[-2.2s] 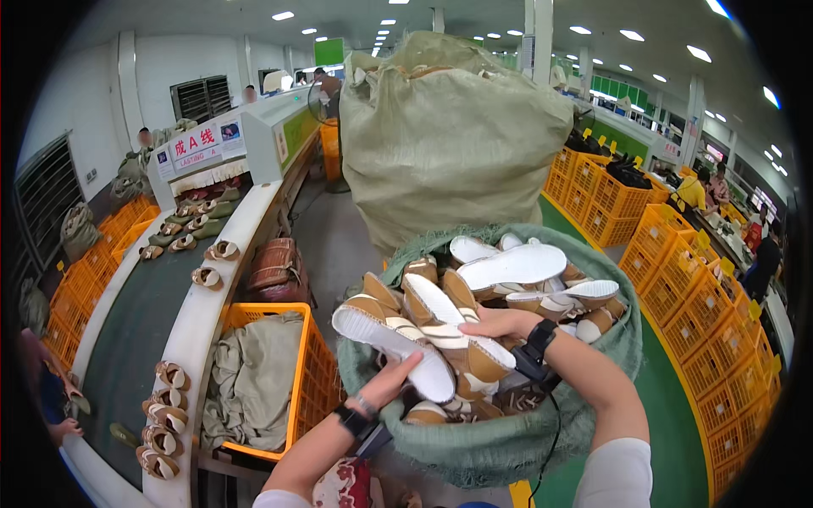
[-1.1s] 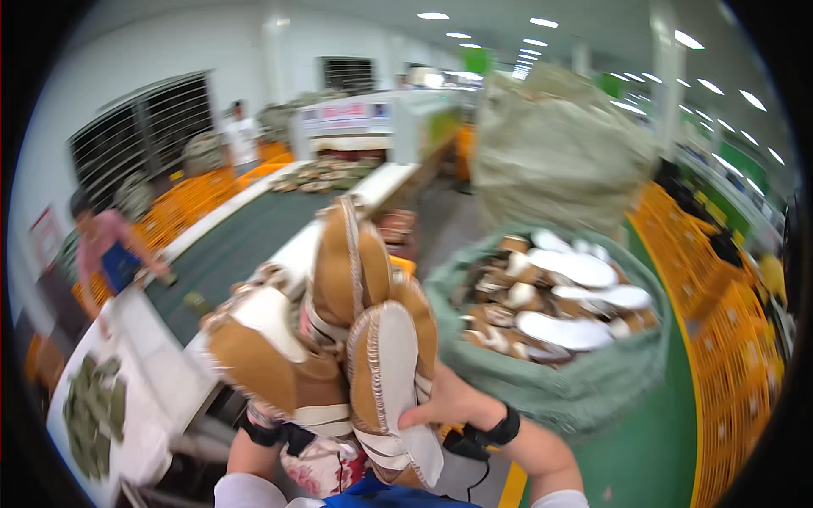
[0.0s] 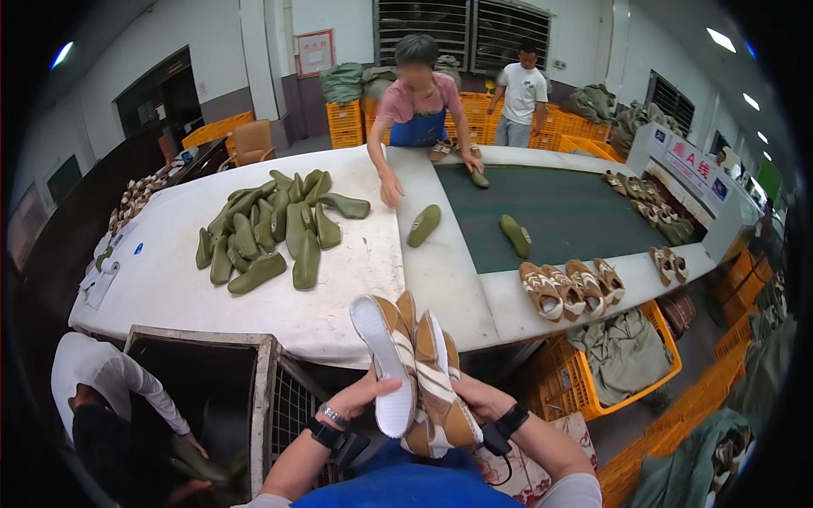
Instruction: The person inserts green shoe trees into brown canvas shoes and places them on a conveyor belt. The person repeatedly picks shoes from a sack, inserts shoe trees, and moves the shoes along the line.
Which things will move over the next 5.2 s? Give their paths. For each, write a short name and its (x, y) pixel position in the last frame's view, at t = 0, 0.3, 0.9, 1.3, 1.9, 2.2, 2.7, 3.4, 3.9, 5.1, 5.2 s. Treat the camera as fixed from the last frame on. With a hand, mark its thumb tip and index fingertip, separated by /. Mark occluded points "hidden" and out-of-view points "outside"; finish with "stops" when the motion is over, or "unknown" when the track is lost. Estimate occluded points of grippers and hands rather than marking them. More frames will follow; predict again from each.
bunch of brown canvas shoes: (413, 375) (417, 298) hidden hidden hidden hidden hidden hidden hidden hidden hidden
brown canvas shoe with white sole: hidden hidden (411, 300) (356, 290) stops
brown canvas shoe: hidden hidden (401, 274) (445, 265) (415, 300) (417, 294) (409, 305) stops
brown canvas shoe: hidden hidden (462, 265) (462, 265) (462, 265) (462, 265) (455, 281) (460, 206) (393, 171) (397, 176) (397, 176)
brown canvas shoe: hidden hidden (477, 250) (477, 250) (477, 250) (477, 250) (494, 244) (489, 202) (461, 134) stops
brown canvas shoe: hidden hidden (499, 258) (499, 258) (499, 258) (499, 258) (499, 258) (498, 266) (497, 271) (502, 276) (501, 278)
brown canvas shoe: (541, 291) (541, 291) (541, 291) (541, 291) (523, 257) (533, 276) (517, 270) stops
green shoe tree: (424, 225) (424, 225) (424, 225) (424, 225) (424, 225) (424, 225) (424, 225) (424, 225) (424, 225) (474, 238) (475, 238)
left hand: (400, 380)/(394, 357) (405, 296)/(397, 287) (412, 296)/(393, 285) (429, 273)/(422, 252) (393, 299)/(380, 284) (432, 304)/(421, 287) (453, 331)/(430, 321) (466, 245)/(458, 241) (413, 197)/(401, 179) (478, 255)/(462, 242) (481, 253)/(463, 241)
right hand: (438, 378)/(424, 371) (441, 293)/(425, 302) (503, 289)/(500, 283) (476, 234)/(467, 231) (525, 273)/(527, 261) (526, 286)/(527, 271) (512, 275)/(509, 267) (491, 245)/(487, 234) (499, 306)/(497, 300) (504, 326)/(503, 304) (502, 324)/(502, 303)

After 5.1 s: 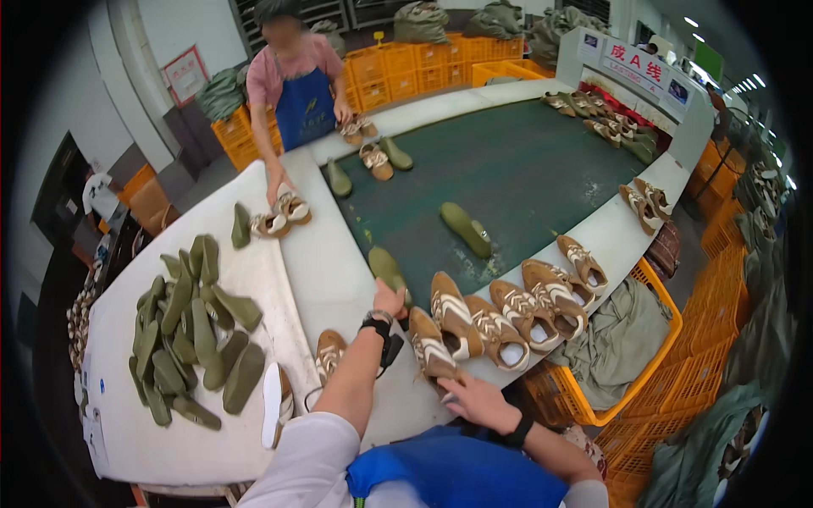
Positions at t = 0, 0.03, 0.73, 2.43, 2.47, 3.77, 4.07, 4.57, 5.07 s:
brown canvas shoe: (332, 354) (332, 354) (332, 354) (332, 354) (332, 354) (392, 371) (382, 357) (393, 364) (394, 356)
brown canvas shoe: (432, 345) (432, 347) (381, 330) (301, 253) stops
brown canvas shoe: (455, 315) (455, 315) (455, 315) (454, 313) (455, 315) (458, 349) stops
green shoe tree: (387, 272) (389, 274) (406, 273) stops
left hand: (400, 290)/(376, 276) (403, 288)/(377, 275) (379, 365)/(377, 347) (327, 280)/(326, 274) (349, 301)/(346, 293) (397, 386)/(371, 353) (375, 370)/(366, 357) (361, 367)/(358, 356) (372, 371)/(380, 365)
right hand: (452, 407)/(444, 382) (449, 404)/(442, 379) (426, 367)/(424, 347) (464, 367)/(468, 343) (462, 362)/(468, 336) (422, 381)/(414, 358) (397, 362)/(389, 347) (408, 377)/(394, 379) (414, 334)/(413, 315)

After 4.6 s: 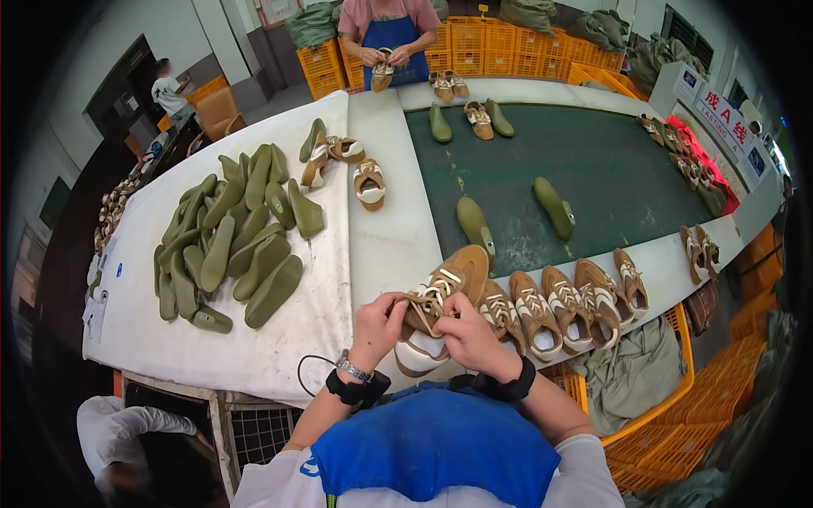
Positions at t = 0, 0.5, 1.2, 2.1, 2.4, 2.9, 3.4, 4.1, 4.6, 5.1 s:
brown canvas shoe: (441, 309) (447, 299) (524, 198) (528, 168) stops
brown canvas shoe: (500, 315) (500, 315) (500, 315) (500, 315) (500, 315) (500, 315) (500, 315) (480, 307) (484, 270) (468, 294)
green shoe tree: (273, 291) (273, 291) (273, 291) (291, 299) (339, 297) (412, 298) (350, 224) (337, 189) stops
left hand: (405, 304)/(406, 292) (416, 311)/(426, 307) (376, 299)/(371, 279) (299, 312)/(280, 293) (346, 292)/(343, 285) (417, 308)/(428, 303) (342, 226)/(363, 225) (451, 317)/(449, 293) (462, 311)/(460, 274) (446, 309)/(446, 282)
right hand: (448, 327)/(435, 324) (469, 285)/(475, 266) (534, 214)/(532, 206) (518, 347)/(517, 322) (493, 342)/(496, 316) (430, 329)/(434, 323) (524, 349)/(528, 334) (501, 325)/(508, 312) (488, 319)/(491, 292) (481, 327)/(467, 307)

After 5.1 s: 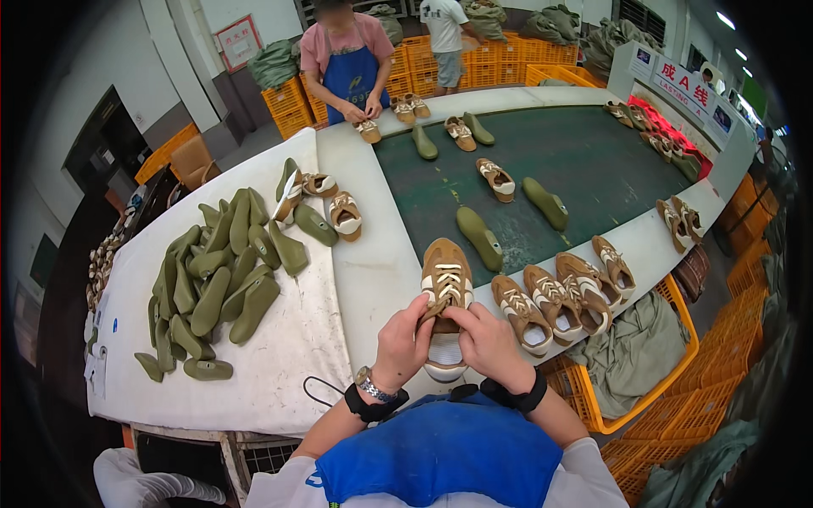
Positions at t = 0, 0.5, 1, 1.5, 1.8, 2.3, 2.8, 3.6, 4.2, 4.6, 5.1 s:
brown canvas shoe: (446, 302) (447, 301) (427, 295) (449, 274) (437, 219) (436, 201) stops
brown canvas shoe: (521, 314) (521, 314) (521, 314) (521, 314) (521, 314) (521, 314) (516, 311) (456, 331) (452, 320) (434, 314) (430, 315)
green shoe tree: (480, 237) (480, 237) (480, 237) (480, 237) (480, 237) (484, 229) (505, 225) stops
left hand: (430, 321)/(425, 295) (426, 325)/(444, 317) (411, 310)/(419, 299) (406, 323)/(407, 306) (380, 345)/(379, 333) (396, 354)/(394, 343) (403, 381)/(404, 370) (440, 335)/(432, 316) (435, 340)/(448, 328) (408, 320)/(410, 299) (424, 330)/(426, 304)
right hand: (467, 332)/(450, 316) (472, 320)/(469, 298) (444, 339)/(448, 314) (454, 289)/(453, 279) (447, 232)/(447, 227) (481, 233)/(483, 221) (528, 327)/(523, 300) (473, 338)/(460, 325) (470, 327)/(468, 316) (457, 334)/(460, 305) (436, 373)/(435, 351)

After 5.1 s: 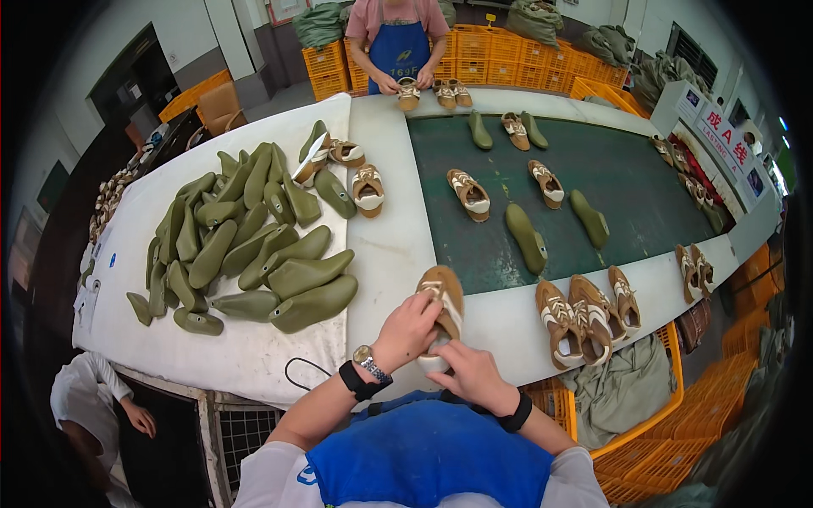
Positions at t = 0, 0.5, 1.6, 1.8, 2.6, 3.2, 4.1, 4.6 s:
brown canvas shoe: (469, 194) (469, 194) (474, 193) (490, 193) (511, 189) stops
brown canvas shoe: (440, 314) (490, 312) (503, 321) (503, 321) (503, 321) (503, 321) (502, 325) (496, 326)
green shoe tree: (314, 304) (315, 301) (397, 318) (397, 317) (419, 298) (461, 236) (471, 238) (471, 238)
green shoe tree: (311, 138) (311, 138) (311, 138) (311, 138) (311, 138) (311, 138) (400, 206) (396, 289)
left hand: (429, 327)/(438, 301) (347, 310)/(336, 283) (393, 350)/(375, 349) (394, 352)/(376, 351) (422, 329)/(414, 307) (372, 360)/(369, 347) (408, 228)/(404, 214) (409, 333)/(406, 316)
right hand: (433, 374)/(438, 352) (489, 362)/(495, 347) (485, 213)/(485, 211) (491, 212)/(492, 212) (433, 326)/(443, 306) (464, 259)/(477, 251) (503, 371)/(508, 365) (494, 368)/(504, 361)

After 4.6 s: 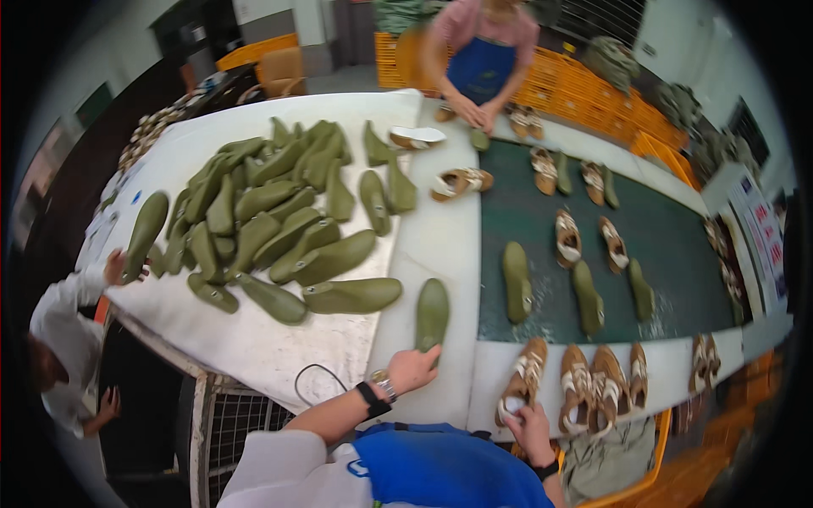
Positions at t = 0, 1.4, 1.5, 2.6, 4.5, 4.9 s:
brown canvas shoe: (522, 381) (491, 242) (491, 242) (491, 242) hidden hidden
green shoe tree: (432, 316) (505, 347) (506, 350) (468, 385) hidden hidden
left hand: (436, 366)/(437, 349) (421, 396)/(421, 373) (422, 396)/(421, 373) (436, 355)/(436, 340) unknown
right hand: (508, 419)/(518, 415) (499, 316)/(494, 305) (499, 332)/(493, 321) outside unknown

